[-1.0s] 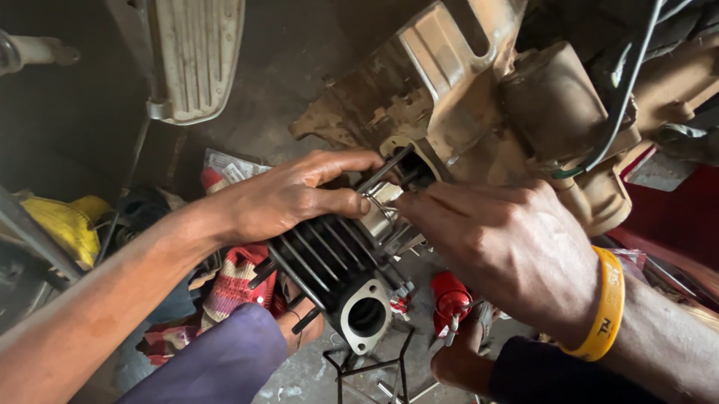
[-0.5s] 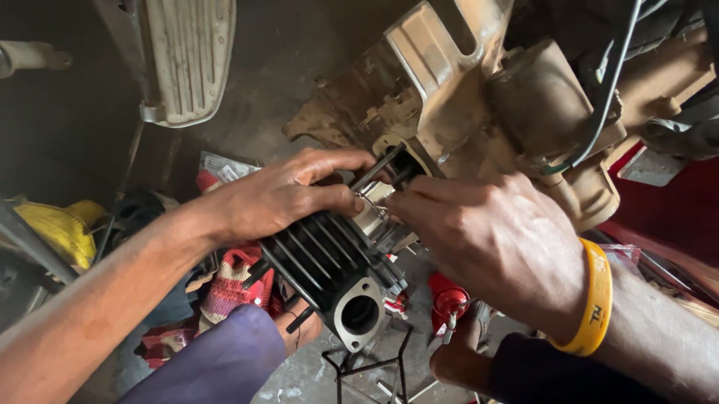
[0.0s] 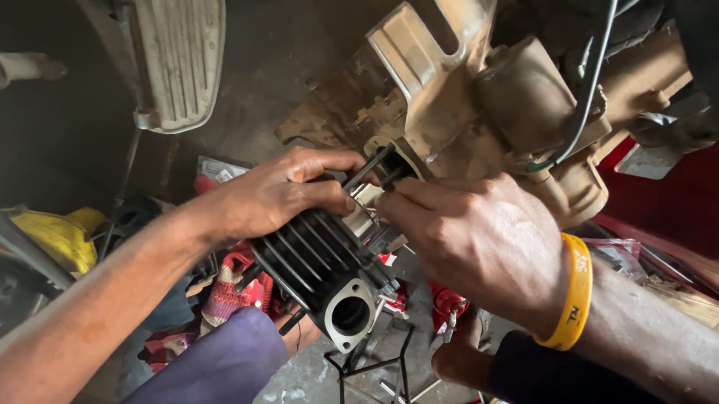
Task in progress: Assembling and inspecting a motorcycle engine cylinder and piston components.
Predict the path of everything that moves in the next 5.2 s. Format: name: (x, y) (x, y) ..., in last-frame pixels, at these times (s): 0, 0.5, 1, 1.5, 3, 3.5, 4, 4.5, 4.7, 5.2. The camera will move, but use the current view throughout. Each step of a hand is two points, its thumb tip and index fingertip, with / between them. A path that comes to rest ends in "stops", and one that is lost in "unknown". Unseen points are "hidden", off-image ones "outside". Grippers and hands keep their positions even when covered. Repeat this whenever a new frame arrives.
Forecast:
black finned engine cylinder block: (321, 269) (325, 262) (309, 247) (295, 226) (289, 214) (295, 222) (285, 223) (292, 233) (290, 225) (278, 228)
left hand: (353, 191)/(372, 183) (338, 187)/(355, 163) (328, 190)/(334, 153) (317, 172)/(329, 149) (325, 182)/(338, 163) (298, 251)/(216, 178) (297, 245)/(254, 201) (303, 247)/(255, 196) (303, 248)/(248, 195) (294, 243)/(232, 200)
right hand: (418, 239)/(385, 207) (433, 332)/(423, 329) (417, 267)/(408, 209) (386, 269)/(380, 235) (365, 225)/(362, 188) (362, 217)/(347, 178) (369, 195)/(336, 179) (362, 222)/(344, 204) (354, 211)/(345, 204) (351, 213)/(351, 187)

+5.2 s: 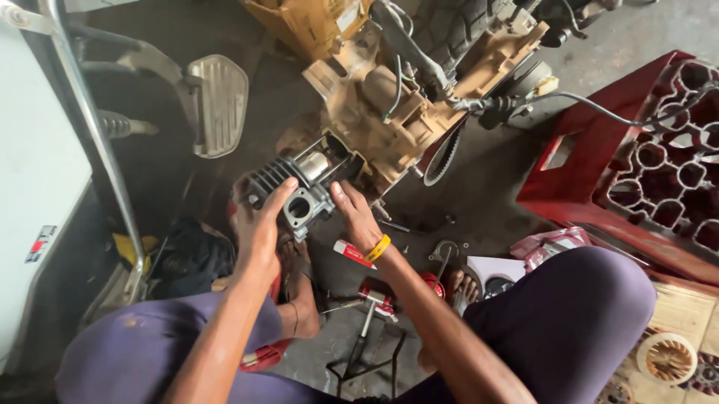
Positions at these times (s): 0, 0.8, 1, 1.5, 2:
black finned engine cylinder block: (288, 195) (296, 193) (286, 193) (297, 180) (297, 182)
left hand: (291, 186)/(258, 171) (295, 179)/(276, 172) (248, 183)/(203, 210) (307, 143)/(321, 146) (308, 145)/(323, 143)
right hand: (337, 188)/(344, 182) (349, 204)/(339, 193) (343, 202)/(331, 186) (328, 176)/(326, 166) (330, 179)/(327, 162)

